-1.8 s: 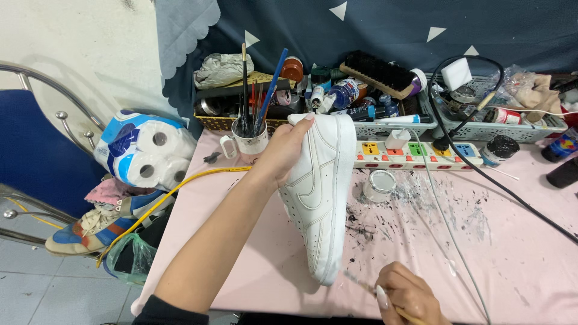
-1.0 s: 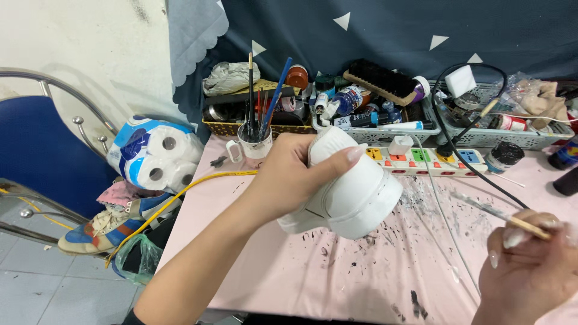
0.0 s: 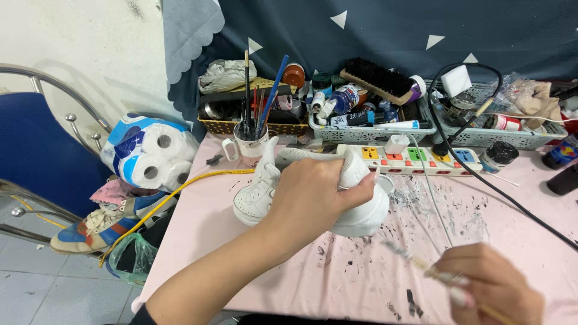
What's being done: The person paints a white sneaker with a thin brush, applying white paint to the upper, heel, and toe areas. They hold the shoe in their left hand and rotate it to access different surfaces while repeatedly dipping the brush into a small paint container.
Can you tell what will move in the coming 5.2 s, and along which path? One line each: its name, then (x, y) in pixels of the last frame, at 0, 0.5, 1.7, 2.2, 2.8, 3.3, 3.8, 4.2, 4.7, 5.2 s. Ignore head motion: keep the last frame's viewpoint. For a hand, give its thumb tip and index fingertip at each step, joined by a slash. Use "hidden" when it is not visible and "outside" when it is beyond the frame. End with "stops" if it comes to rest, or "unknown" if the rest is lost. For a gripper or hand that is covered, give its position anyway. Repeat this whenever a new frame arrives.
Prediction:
white sneaker: (339, 191) (337, 193) (288, 188) (290, 187) (341, 187) (347, 187) (343, 183) (340, 182) (339, 183) (328, 182)
thin paintbrush with wood and blue handle: (479, 305) (515, 292) (439, 302) (461, 291) (534, 271) (507, 288) (506, 309) (511, 279) (506, 248) (516, 298)
left hand: (375, 182)/(335, 191) (379, 188)/(336, 197) (376, 180)/(337, 191) (378, 191)/(337, 197) (366, 212)/(333, 208) (369, 221)/(330, 216) (357, 228)/(316, 220) (355, 238)/(321, 229) (350, 248)/(320, 240) (339, 200)/(323, 201)
right hand: (446, 273)/(445, 288) (481, 262)/(480, 270) (396, 268)/(407, 269) (415, 268)/(429, 265) (501, 248)/(517, 249) (461, 267)/(479, 266) (461, 285)/(482, 282) (466, 260)/(485, 258) (452, 223)/(473, 225) (515, 278)/(502, 284)

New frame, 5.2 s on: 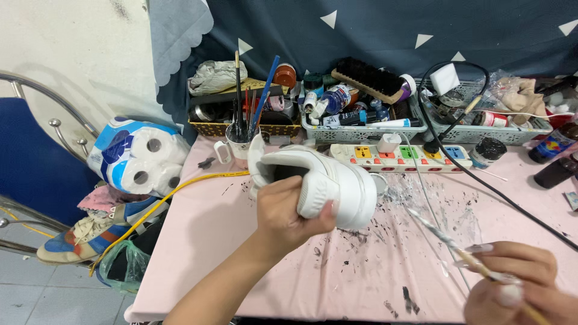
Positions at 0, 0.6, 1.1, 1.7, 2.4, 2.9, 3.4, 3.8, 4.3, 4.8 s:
white sneaker: (323, 183) (311, 175) (331, 171) (337, 176) (338, 188) (333, 184) (326, 182) (317, 177) (314, 162) (288, 162)
thin paintbrush with wood and blue handle: (510, 293) (451, 287) (474, 270) (454, 289) (433, 259) (447, 286) (409, 297) (496, 227) (481, 182) (473, 190)
left hand: (334, 202)/(319, 202) (327, 176)/(317, 173) (333, 160)/(333, 163) (317, 144)/(330, 142) (317, 146)/(331, 143) (308, 137)/(323, 133) (300, 127)/(313, 127) (281, 103)/(319, 115) (283, 127)/(300, 131) (234, 116)/(264, 108)
right hand: (509, 274)/(496, 280) (422, 246)/(436, 253) (449, 231)/(458, 236) (437, 259)/(444, 260) (407, 219)/(423, 227) (416, 248)/(424, 253) (384, 262)/(396, 274) (473, 206)/(476, 216) (459, 164)/(459, 174) (432, 174)/(428, 183)

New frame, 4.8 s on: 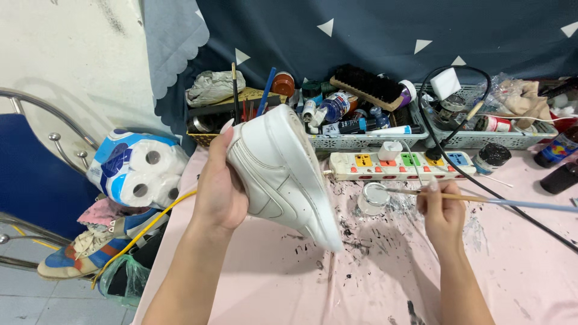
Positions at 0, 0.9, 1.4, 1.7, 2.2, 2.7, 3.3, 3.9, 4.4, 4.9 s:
white sneaker: (282, 176) (278, 194) (262, 214) (317, 228) (317, 215) (313, 205) (314, 209) (318, 218) (314, 211) (308, 213)
thin paintbrush with wood and blue handle: (474, 199) (439, 191) (433, 195) (451, 200) (476, 199) (487, 295) (491, 254) (473, 262) (478, 253) (406, 287)
left hand: (225, 131)/(257, 121) (204, 172)/(228, 154) (211, 226)/(223, 203) (294, 276)/(289, 259) (307, 255)/(309, 234) (329, 234)/(322, 217) (306, 278)/(301, 253) (288, 297)/(295, 279) (328, 241)/(313, 236) (298, 225)/(292, 217)
right hand: (432, 183)/(427, 191) (393, 184)/(398, 191) (389, 190)/(394, 195) (401, 187)/(402, 194) (427, 186)/(429, 188) (468, 264)/(475, 283) (467, 241)/(470, 247) (432, 242)/(434, 239) (452, 234)/(446, 247) (346, 280)/(351, 278)

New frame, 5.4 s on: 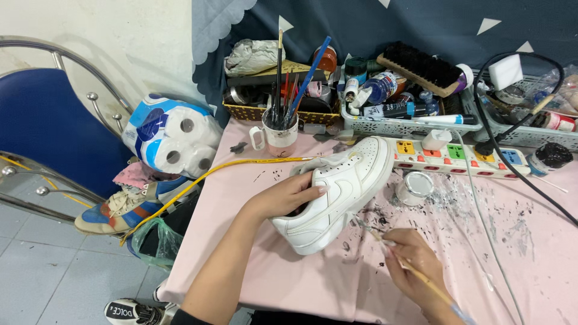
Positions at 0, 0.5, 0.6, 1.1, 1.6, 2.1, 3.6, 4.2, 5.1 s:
thin paintbrush with wood and blue handle: (420, 275) (418, 298) (419, 288) (415, 306) (381, 311) (351, 324) (365, 314) (411, 306) (405, 299)
right hand: (385, 246)/(390, 249) (365, 269)/(373, 266) (382, 261)/(390, 262) (374, 268)/(385, 273) (345, 288)/(353, 288) (324, 294)/(326, 293) (337, 292)/(345, 291) (360, 272)/(371, 275) (369, 255)/(374, 268)

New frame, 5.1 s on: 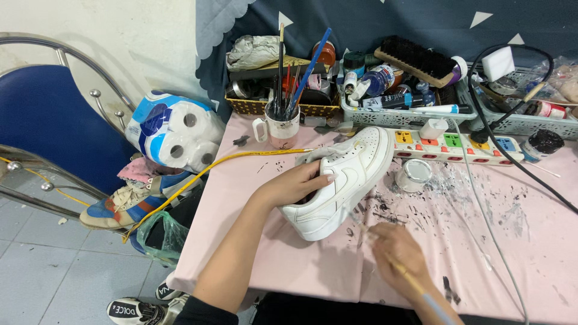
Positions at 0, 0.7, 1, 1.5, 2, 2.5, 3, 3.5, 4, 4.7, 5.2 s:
thin paintbrush with wood and blue handle: (408, 276) (393, 295) (424, 275) (374, 293) (355, 300) (378, 295) (396, 296) (445, 260) (438, 272) (407, 290) (425, 279)
right hand: (371, 237)/(377, 248) (361, 256)/(359, 260) (385, 246)/(389, 249) (343, 271)/(349, 274) (331, 281)/(336, 278) (349, 276)/(354, 277) (360, 267)/(367, 276) (384, 239)/(391, 238) (369, 255)/(372, 252) (351, 258)/(361, 260) (367, 258)/(377, 258)

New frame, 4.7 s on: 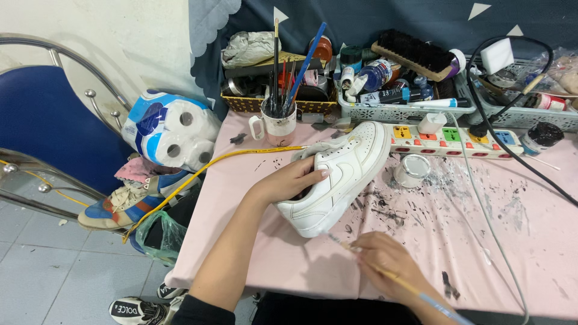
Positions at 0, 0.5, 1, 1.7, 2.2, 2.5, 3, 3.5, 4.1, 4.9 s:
thin paintbrush with wood and blue handle: (406, 285) (424, 274) (410, 280) (453, 248) (416, 263) (457, 243) (448, 261) (412, 274) (413, 271) (431, 255)
right hand: (350, 254)/(360, 255) (366, 253)/(376, 253) (358, 259)/(367, 258) (380, 234)/(386, 235) (378, 236)/(386, 234) (386, 223)/(394, 222) (373, 243)/(377, 242) (371, 245)/(383, 249) (370, 246)/(386, 250) (386, 228)/(394, 230)

